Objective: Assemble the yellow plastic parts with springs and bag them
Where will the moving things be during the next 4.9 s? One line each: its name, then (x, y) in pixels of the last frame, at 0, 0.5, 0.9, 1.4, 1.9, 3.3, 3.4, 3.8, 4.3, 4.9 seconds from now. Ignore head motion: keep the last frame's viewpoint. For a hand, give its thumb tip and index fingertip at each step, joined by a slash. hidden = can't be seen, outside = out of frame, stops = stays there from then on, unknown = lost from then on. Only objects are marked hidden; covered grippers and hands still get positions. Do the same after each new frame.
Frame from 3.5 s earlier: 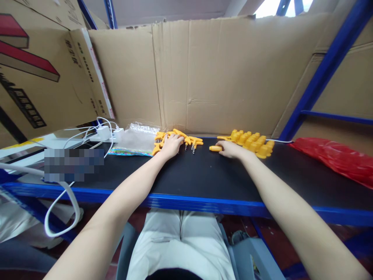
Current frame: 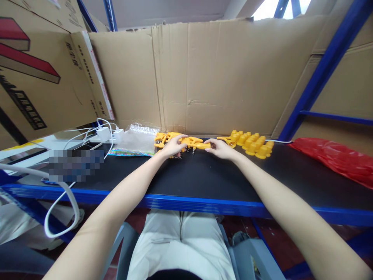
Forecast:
left hand: (187, 145)/(189, 137) (186, 147)/(186, 142) (187, 147)/(186, 142) (186, 148)/(186, 142) (186, 148)/(186, 142) (188, 148)/(189, 144) (188, 148)/(189, 143) (190, 149)/(191, 144) (187, 147)/(187, 141) (185, 146)/(186, 140)
right hand: (206, 149)/(204, 145) (205, 143)/(204, 141) (206, 140)/(206, 146) (206, 141)/(206, 144) (207, 144)/(206, 142) (200, 147)/(204, 145) (200, 149)/(203, 145) (204, 147)/(206, 146) (202, 145)/(203, 143) (202, 148)/(199, 143)

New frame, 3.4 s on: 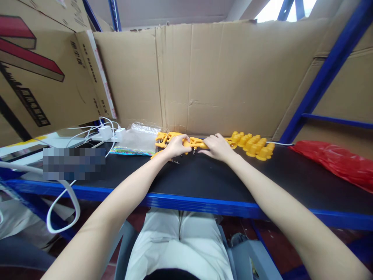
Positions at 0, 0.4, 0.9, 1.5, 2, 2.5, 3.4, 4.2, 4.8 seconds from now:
yellow plastic corkscrew sleeve: (203, 145) (203, 146) (200, 144) (202, 145) (224, 137) (225, 144) stops
yellow T-handle corkscrew: (190, 144) (190, 145) (189, 143) (188, 143) (216, 134) (215, 141) (218, 139) stops
left hand: (189, 149)/(190, 143) (191, 150)/(192, 145) (188, 148)/(188, 142) (186, 147)/(187, 141) (184, 144)/(186, 135) (184, 146)/(187, 140) (184, 146)/(187, 141) (183, 146)/(186, 141) (134, 140)/(121, 130)
right hand: (201, 149)/(204, 146) (204, 148)/(207, 147) (203, 146)/(204, 144) (202, 149)/(200, 143) (223, 141)/(225, 139) (224, 148)/(226, 141) (219, 143)/(225, 142) (220, 145)/(228, 141) (222, 145)/(227, 139)

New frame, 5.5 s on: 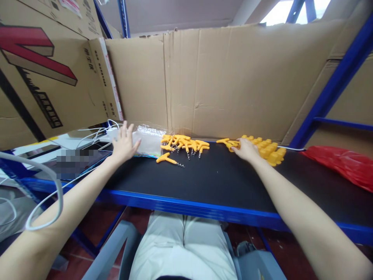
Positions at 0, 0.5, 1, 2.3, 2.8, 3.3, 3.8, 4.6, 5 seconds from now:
yellow T-handle corkscrew: (167, 159) (168, 159) (179, 161) (189, 149) stops
yellow plastic corkscrew sleeve: hidden (269, 158) (245, 150) (208, 150) stops
left hand: (139, 140)/(132, 125) (165, 160)/(169, 159) (175, 163)/(176, 160) (188, 152)/(189, 149) stops
right hand: (232, 147)/(236, 141) (264, 144)/(265, 143) (243, 151)/(247, 149) (206, 154)/(203, 148) (209, 155)/(207, 145) (210, 151)/(209, 146) (212, 140)/(210, 156) (209, 155)/(209, 148) (210, 144)/(209, 152)

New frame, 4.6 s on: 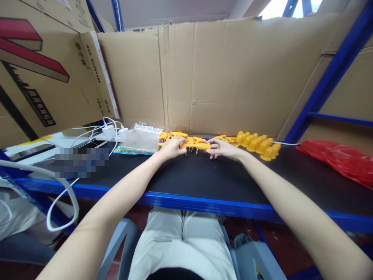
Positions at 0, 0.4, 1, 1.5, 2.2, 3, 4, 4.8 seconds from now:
yellow T-handle corkscrew: (187, 145) (187, 145) (187, 144) (187, 144) (187, 145) (188, 143) (218, 137) (223, 137)
yellow plastic corkscrew sleeve: (203, 146) (203, 146) (202, 146) (202, 145) (202, 145) (204, 143) (223, 143) (229, 142)
right hand: (207, 152)/(206, 145) (207, 140)/(206, 149) (205, 144)/(207, 147) (207, 150)/(205, 143) (206, 145)/(206, 147) (207, 140)/(206, 143) (223, 146)/(221, 141) (228, 143)/(227, 144)

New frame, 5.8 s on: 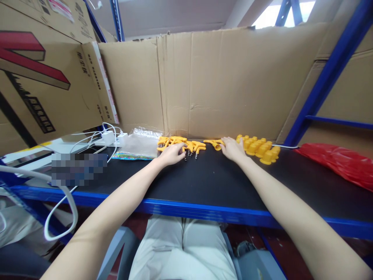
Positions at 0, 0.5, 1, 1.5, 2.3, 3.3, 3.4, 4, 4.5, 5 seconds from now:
yellow plastic corkscrew sleeve: (266, 158) (266, 158) (239, 153) (214, 152) (208, 153) (203, 151) stops
left hand: (184, 152)/(188, 148) (184, 152)/(187, 148) (179, 151)/(185, 149) (183, 147)/(184, 145) (191, 156)/(187, 154) (194, 153)/(188, 145) (193, 151)/(186, 142) (188, 152)/(188, 144) stops
right hand: (223, 145)/(221, 140) (263, 144)/(270, 145) (232, 147)/(234, 149) (211, 158)/(215, 155) (209, 157)/(206, 150) (202, 156)/(199, 149) (202, 155)/(200, 148) (205, 154)/(203, 148) (207, 154)/(201, 147) (207, 156)/(203, 145)

